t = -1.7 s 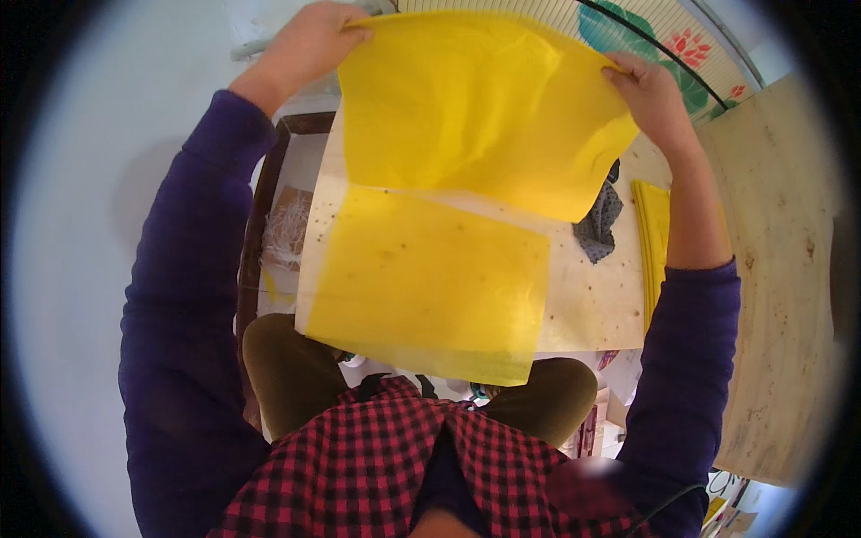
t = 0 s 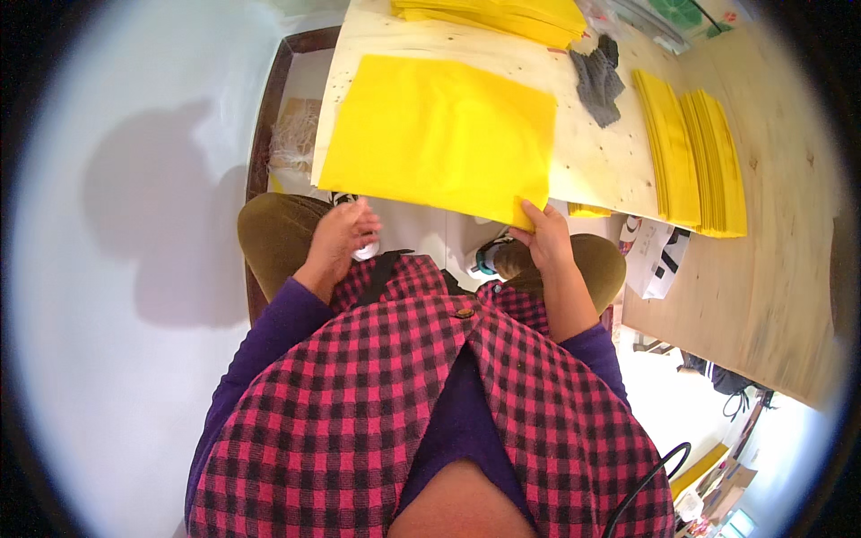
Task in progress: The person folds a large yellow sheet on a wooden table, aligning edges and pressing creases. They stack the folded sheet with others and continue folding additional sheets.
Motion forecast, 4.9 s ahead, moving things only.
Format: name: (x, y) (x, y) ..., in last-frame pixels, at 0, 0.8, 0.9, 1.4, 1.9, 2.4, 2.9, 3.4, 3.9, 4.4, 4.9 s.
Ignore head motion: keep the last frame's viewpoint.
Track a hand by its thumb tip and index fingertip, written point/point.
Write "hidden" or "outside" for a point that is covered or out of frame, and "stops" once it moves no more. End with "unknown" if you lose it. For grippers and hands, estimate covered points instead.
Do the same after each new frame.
large yellow sheet: (441, 137) (483, 96) (488, 51) outside outside outside outside hidden hidden hidden hidden
stack of yellow sheets: (491, 13) (491, 13) (491, 13) (491, 13) (491, 13) (491, 13) outside outside outside outside outside
left hand: (359, 199)/(366, 206) (386, 67)/(386, 51) (393, 17)/(393, 3) outside outside (412, 34)/(410, 53) (415, 71)/(409, 83) (413, 70)/(408, 83) (413, 65)/(414, 76) outside/(446, 3) (423, 0)/(424, 0)
right hand: (528, 199)/(521, 198) (626, 133)/(620, 113) (644, 99)/(636, 80) outside (569, 13)/(578, 15) (566, 18)/(576, 36) (566, 18)/(573, 34) outside/(573, 5) outside outside (598, 52)/(589, 51)

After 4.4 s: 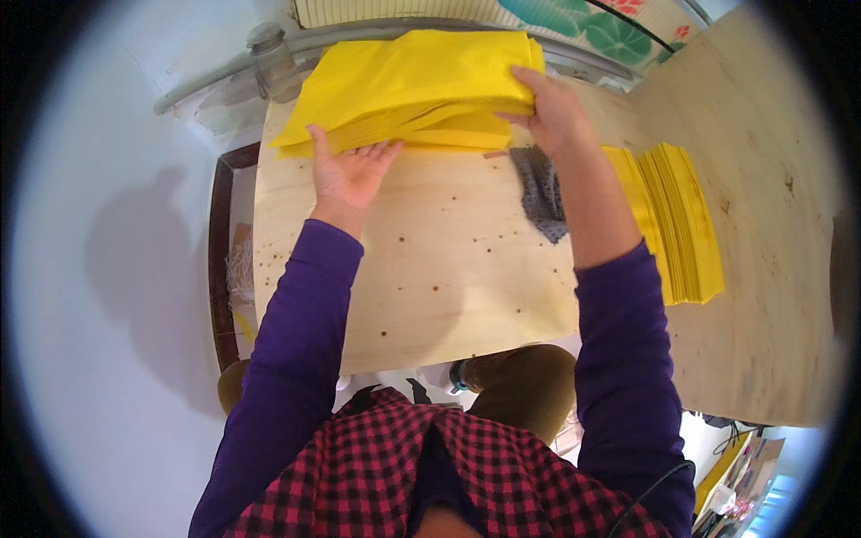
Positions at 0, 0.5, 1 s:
stack of yellow sheets: (414, 83) (443, 147) (405, 285)
left hand: (317, 125)/(363, 126) (332, 139)/(337, 131) (319, 313)/(323, 295)
right hand: (516, 66)/(506, 69) (542, 176)/(532, 167) (506, 303)/(503, 282)

